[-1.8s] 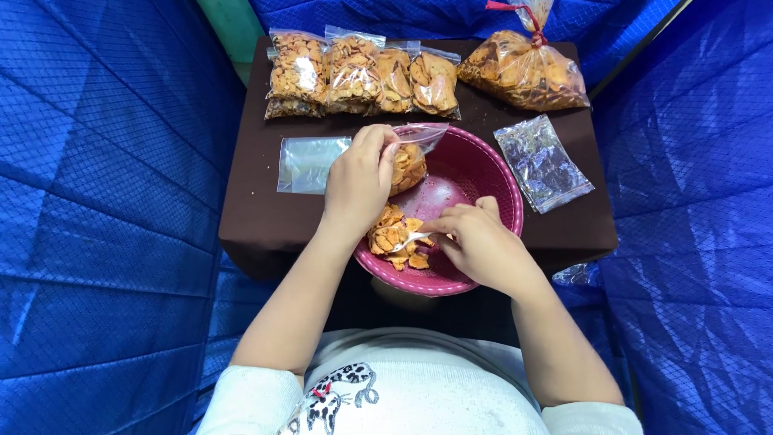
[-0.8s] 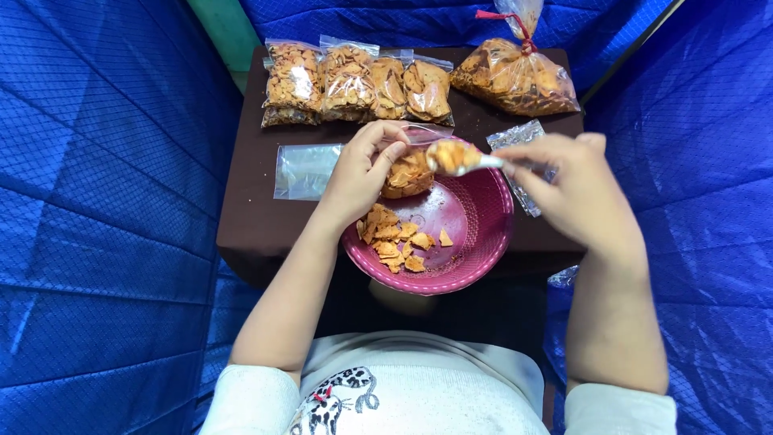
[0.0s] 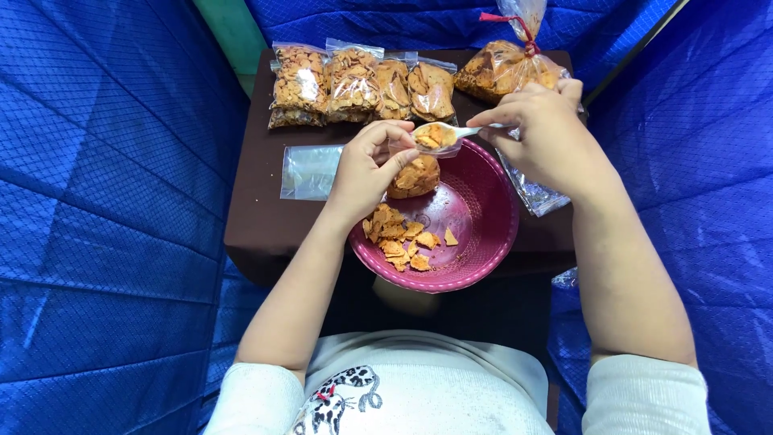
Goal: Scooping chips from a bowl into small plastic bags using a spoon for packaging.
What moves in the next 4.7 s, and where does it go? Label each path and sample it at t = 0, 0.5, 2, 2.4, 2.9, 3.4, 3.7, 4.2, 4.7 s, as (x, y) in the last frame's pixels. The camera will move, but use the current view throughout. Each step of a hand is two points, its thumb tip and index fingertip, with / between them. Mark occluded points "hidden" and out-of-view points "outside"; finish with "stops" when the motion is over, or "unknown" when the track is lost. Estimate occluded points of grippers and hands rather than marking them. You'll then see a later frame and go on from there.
white plastic spoon: (457, 133) (430, 144) (444, 137) (500, 139) (435, 219) (419, 195) (414, 199) (407, 207) (409, 197)
left hand: (414, 152)/(415, 148) (415, 149)/(411, 145) (408, 148)/(369, 85) (421, 180)/(401, 89) (422, 194)/(402, 95) (421, 192)/(401, 106) (419, 180)/(418, 151) (404, 166)/(388, 89) (406, 159)/(416, 138)
right hand: (478, 134)/(467, 131) (454, 148)/(444, 147) (491, 122)/(472, 136) (540, 156)/(531, 143) (470, 214)/(458, 211) (446, 190)/(441, 189) (438, 202)/(435, 195) (433, 201)/(416, 198) (437, 200)/(424, 196)

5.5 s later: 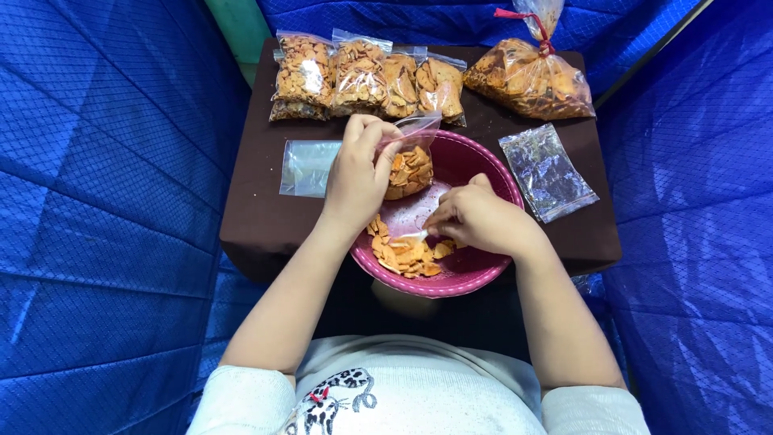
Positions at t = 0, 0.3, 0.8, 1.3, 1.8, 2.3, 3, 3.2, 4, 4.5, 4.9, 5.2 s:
white plastic spoon: (417, 236) (419, 238) (415, 235) (413, 221) (413, 205) (448, 192) (438, 113) (436, 121) (438, 138) stops
left hand: (397, 141)/(398, 139) (398, 138)/(397, 138) (391, 135)/(395, 136) (387, 132)/(392, 135) (391, 134)/(397, 133) (392, 135)/(400, 136) (403, 138)/(414, 144) (400, 138)/(408, 142) (405, 143)/(402, 142) (401, 141)/(397, 140) stops
right hand: (435, 233)/(430, 235) (430, 235)/(427, 235) (431, 228)/(428, 229) (428, 215)/(424, 216) (428, 200)/(423, 199) (467, 186)/(458, 184) (452, 120)/(447, 114) (452, 126)/(446, 121) (448, 139)/(443, 135) (450, 143)/(448, 135) stops

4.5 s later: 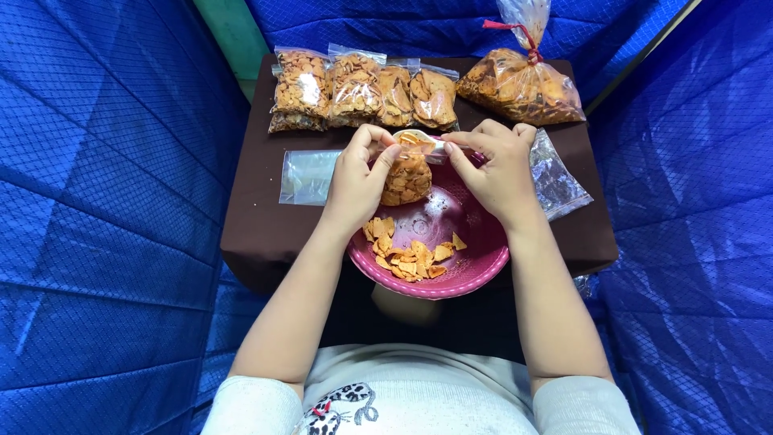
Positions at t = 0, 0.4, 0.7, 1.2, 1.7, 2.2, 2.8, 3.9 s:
white plastic spoon: (432, 143) (431, 141) (432, 142) (444, 119) (442, 119) (450, 132) (464, 123) (444, 147)
small open zip bag of chips: (408, 175) (408, 175) (408, 176) (407, 172) (409, 174) (424, 201) (418, 178) (408, 193)
left hand: (398, 145)/(394, 145) (396, 145)/(391, 145) (397, 144)/(392, 147) (390, 139)/(387, 142) (406, 143)/(401, 147) (416, 159)/(400, 135) (436, 203)/(424, 172) (432, 192)/(431, 181)
right hand: (446, 146)/(443, 139) (446, 143)/(442, 135) (448, 141)/(446, 137) (463, 126)/(460, 119) (467, 158)/(450, 130) (438, 181)/(435, 176) (465, 150)/(468, 121) (452, 165)/(466, 130)

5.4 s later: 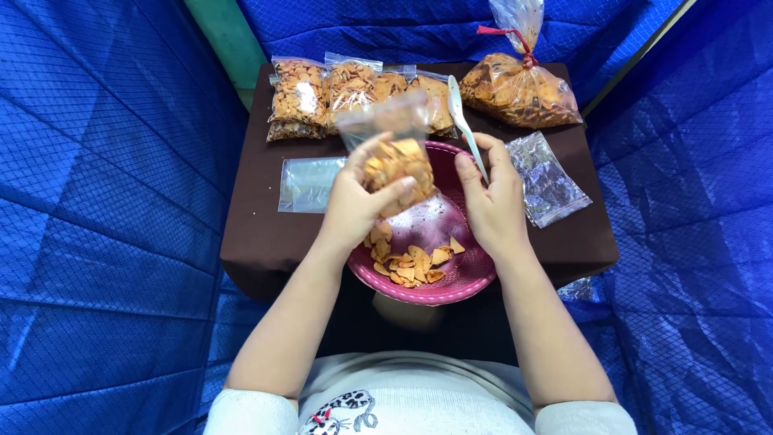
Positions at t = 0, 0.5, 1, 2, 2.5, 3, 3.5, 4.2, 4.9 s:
white plastic spoon: (463, 123) (418, 194) (413, 202) (441, 213) (455, 219) (468, 225) (471, 225) (464, 248) (461, 238)
small open zip bag of chips: (391, 160) (379, 143) (384, 138) (401, 159) (408, 190) (415, 190) (423, 201) (414, 206) (426, 223)
left hand: (419, 189)/(393, 135) (406, 177)/(377, 137) (413, 185)/(395, 155) (421, 185)/(419, 162) (420, 179)/(420, 184) (410, 166)/(422, 179) (436, 203)/(434, 194) (428, 224)/(426, 190) (417, 221)/(422, 181)
right hand: (462, 154)/(466, 138) (431, 191)/(433, 192) (426, 204)/(431, 200) (449, 203)/(452, 207) (460, 212)/(459, 210) (475, 220)/(473, 216) (477, 219)/(478, 216) (492, 242)/(493, 236) (469, 189)/(463, 156)

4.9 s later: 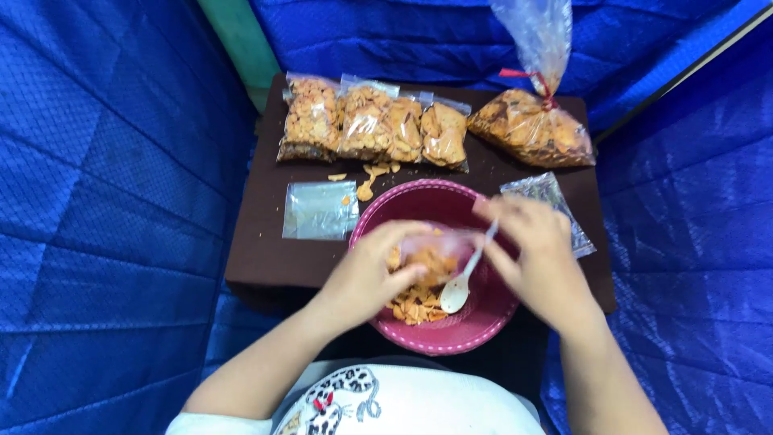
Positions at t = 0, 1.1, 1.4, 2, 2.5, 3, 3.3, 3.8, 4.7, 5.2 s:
white plastic spoon: (464, 278) (452, 305) stops
left hand: (424, 273)/(434, 233) (349, 220)/(341, 174) (345, 213)/(343, 178) (337, 184)/(336, 177) (343, 191)/(342, 183) (349, 188)/(353, 187) (357, 207)/(358, 200) (362, 209)/(360, 198) stops
right hand: (479, 241)/(477, 209) (394, 186)/(392, 176) (390, 183)/(390, 173) (399, 186)/(402, 186) (375, 204)/(379, 184) (382, 196)/(381, 185) (386, 195)/(379, 182) (393, 197)/(374, 173) (398, 203)/(380, 187) (394, 202)/(381, 192)

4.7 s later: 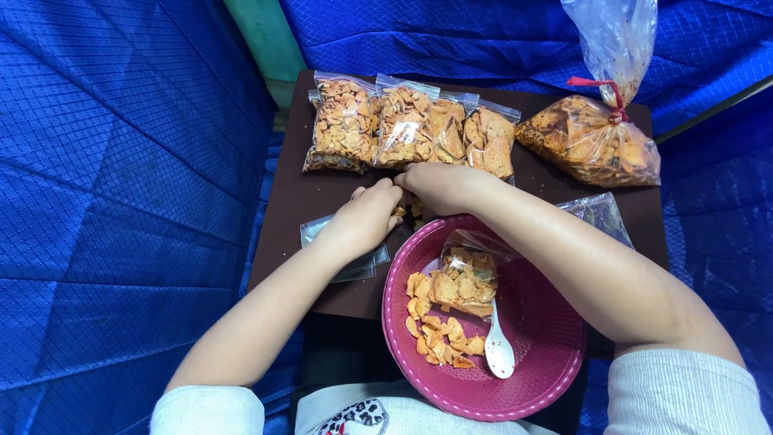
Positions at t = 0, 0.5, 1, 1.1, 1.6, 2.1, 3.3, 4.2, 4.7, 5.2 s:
pink plastic bowl: (484, 317) (484, 317) (484, 317) (484, 317) (485, 306) (543, 296) (539, 307) stops
left hand: (396, 224)/(391, 209) (398, 223)/(394, 211) (399, 203)/(400, 188) (408, 201)/(408, 184) (433, 254)/(438, 245) (398, 239)/(397, 211) (394, 218)/(397, 211) (494, 249)/(500, 239) (402, 224)/(402, 211) (431, 216)/(430, 207)
right hand: (434, 217)/(414, 199) (429, 217)/(415, 205) (432, 202)/(417, 191) (448, 192)/(426, 182) (530, 259)/(530, 209) (600, 256)/(594, 222) (415, 222)/(425, 214) (529, 274)/(520, 238) (422, 227)/(422, 203) (445, 215)/(448, 205)

